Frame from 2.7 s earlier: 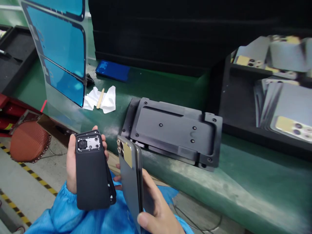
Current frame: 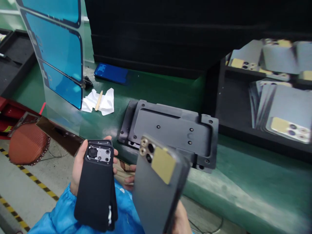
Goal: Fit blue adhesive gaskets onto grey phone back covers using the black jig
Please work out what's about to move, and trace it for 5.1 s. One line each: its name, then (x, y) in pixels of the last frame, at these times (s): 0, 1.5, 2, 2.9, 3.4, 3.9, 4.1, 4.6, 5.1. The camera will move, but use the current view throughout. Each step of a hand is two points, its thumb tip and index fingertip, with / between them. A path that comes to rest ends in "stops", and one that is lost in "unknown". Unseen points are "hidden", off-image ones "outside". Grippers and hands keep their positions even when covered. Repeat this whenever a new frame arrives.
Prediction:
stack of phone back covers, black inner side showing: (97, 185) (102, 177) (88, 185) (101, 175) (97, 166) (97, 173) (94, 169) (91, 170) (90, 207)
stack of grey phone back covers with yellow film: (158, 189) (171, 178) (147, 179) (129, 169) (111, 174) (136, 182) (131, 184) (137, 184) (122, 185)
left hand: (91, 140)/(109, 140) (93, 145)/(110, 141) (93, 138)/(109, 139) (85, 143)/(102, 134) (97, 150)/(101, 135) (76, 138)/(96, 134) (66, 140)/(85, 132) (59, 146)/(79, 136) (82, 180)/(96, 171)
right hand: outside/(140, 175) (170, 229)/(140, 160) (160, 213)/(136, 164) (126, 204)/(129, 161) (108, 196)/(112, 160) (143, 210)/(130, 164) (136, 210)/(127, 166) (146, 210)/(131, 169) (127, 209)/(122, 172)

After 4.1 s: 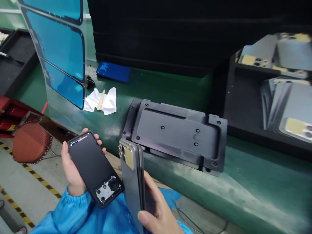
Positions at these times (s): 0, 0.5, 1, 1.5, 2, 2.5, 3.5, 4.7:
stack of phone back covers, black inner side showing: (96, 169) (93, 170) (92, 207) (90, 209) hidden hidden (92, 186) (91, 188)
stack of grey phone back covers with yellow film: (133, 186) (139, 186) (124, 186) (118, 199) (78, 223) (114, 195) (113, 172) (152, 186)
left hand: (67, 140)/(86, 132) (60, 146)/(80, 136) (84, 179)/(97, 171) (95, 185)/(105, 177) unknown
right hand: (138, 213)/(129, 166) (149, 213)/(133, 170) (129, 210)/(124, 173) outside/(116, 185) outside/(79, 205) outside/(114, 185) (108, 186)/(113, 161) (155, 211)/(144, 172)

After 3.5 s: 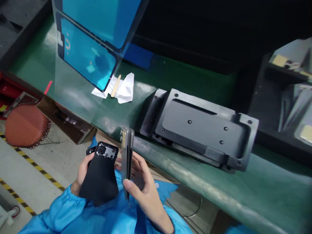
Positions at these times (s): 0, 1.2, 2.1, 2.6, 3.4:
stack of phone back covers, black inner side showing: (100, 175) (107, 179) (107, 177) (120, 170) (122, 172)
stack of grey phone back covers with yellow film: (127, 162) (176, 180) (173, 179) (229, 186) (194, 164)
left hand: (98, 152)/(109, 148) (101, 133)/(121, 137) (104, 133)/(120, 143) (105, 141)/(130, 147) (116, 161)/(132, 148)
right hand: (124, 177)/(126, 151) (185, 206)/(163, 164) (182, 215)/(159, 165) outside/(179, 167) (220, 202)/(173, 146)

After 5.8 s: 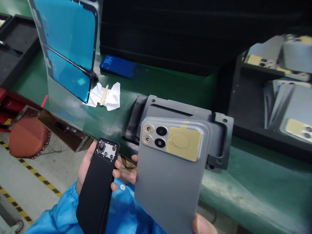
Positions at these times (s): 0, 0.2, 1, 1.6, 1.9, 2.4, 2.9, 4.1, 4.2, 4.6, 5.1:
stack of phone back covers, black inner side showing: (97, 187) (98, 186) (100, 184) (96, 186) (94, 186) (102, 181) (102, 179) (100, 179) (96, 186) (92, 187) (95, 189)
stack of grey phone back covers with yellow film: hidden (169, 179) (159, 176) (158, 177) (159, 177) (149, 174) (142, 176) (169, 182) (163, 180) (157, 179) (150, 180)
left hand: (97, 144)/(110, 164) (97, 144)/(109, 162) (90, 145)/(114, 160) (96, 145)/(111, 160) (96, 145)/(107, 157) (86, 151)/(105, 148) (96, 152)/(106, 148) (81, 141)/(100, 136) (86, 141)/(104, 139) (91, 138)/(108, 135) (90, 139)/(107, 141)

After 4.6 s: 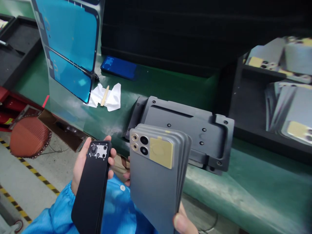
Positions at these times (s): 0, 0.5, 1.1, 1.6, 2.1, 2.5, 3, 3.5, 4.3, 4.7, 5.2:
stack of phone back covers, black inner side showing: (92, 187) (94, 188) (103, 185) (104, 187) (106, 189) (93, 187) (92, 189) (93, 190) (98, 187) (103, 178) (97, 173)
stack of grey phone back covers with yellow film: (157, 180) (149, 180) (145, 176) (142, 176) (138, 175) (145, 180) (142, 181) (141, 180) (139, 177) (126, 169) (113, 171)
left hand: (92, 138)/(108, 135) (91, 139)/(107, 142) (83, 143)/(110, 140) (85, 144)/(110, 140) (86, 145)/(108, 140) (92, 139)/(106, 140) (92, 140)/(106, 141) (92, 142)/(106, 144) (86, 141)/(107, 141) (90, 145)/(98, 136) (94, 147)/(95, 135)
right hand: (172, 221)/(139, 165) (166, 214)/(135, 164) (160, 203)/(135, 160) (154, 201)/(134, 159) (150, 198)/(135, 158) (159, 207)/(139, 161) (157, 207)/(139, 162) (155, 205)/(137, 163) (147, 200)/(137, 160) (123, 194)/(127, 158) (109, 193)/(115, 158)

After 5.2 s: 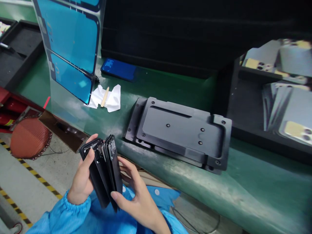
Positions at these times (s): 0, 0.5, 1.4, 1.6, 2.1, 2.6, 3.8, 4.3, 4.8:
stack of phone back covers, black inner side showing: (97, 173) (98, 173) (91, 185) (90, 186) (92, 185) (92, 186) (100, 181) (102, 179) (101, 175)
stack of grey phone back covers with yellow film: (114, 172) (119, 171) (136, 187) (138, 187) (137, 185) (135, 184) (134, 182) (126, 171) (120, 170)
left hand: (94, 147)/(95, 136) (73, 141)/(95, 134) (87, 139)/(102, 138) (89, 138)/(100, 140) (89, 139)/(102, 140) (90, 139)/(104, 141) (87, 139)/(106, 141) (87, 140)/(98, 139) (91, 144)/(91, 138)
right hand: (110, 193)/(115, 158) (122, 201)/(118, 161) (160, 233)/(127, 174) (164, 230)/(127, 174) (160, 225)/(129, 171) (156, 224)/(126, 171) (147, 212)/(127, 164) (129, 200)/(124, 161) (123, 195)/(121, 159)

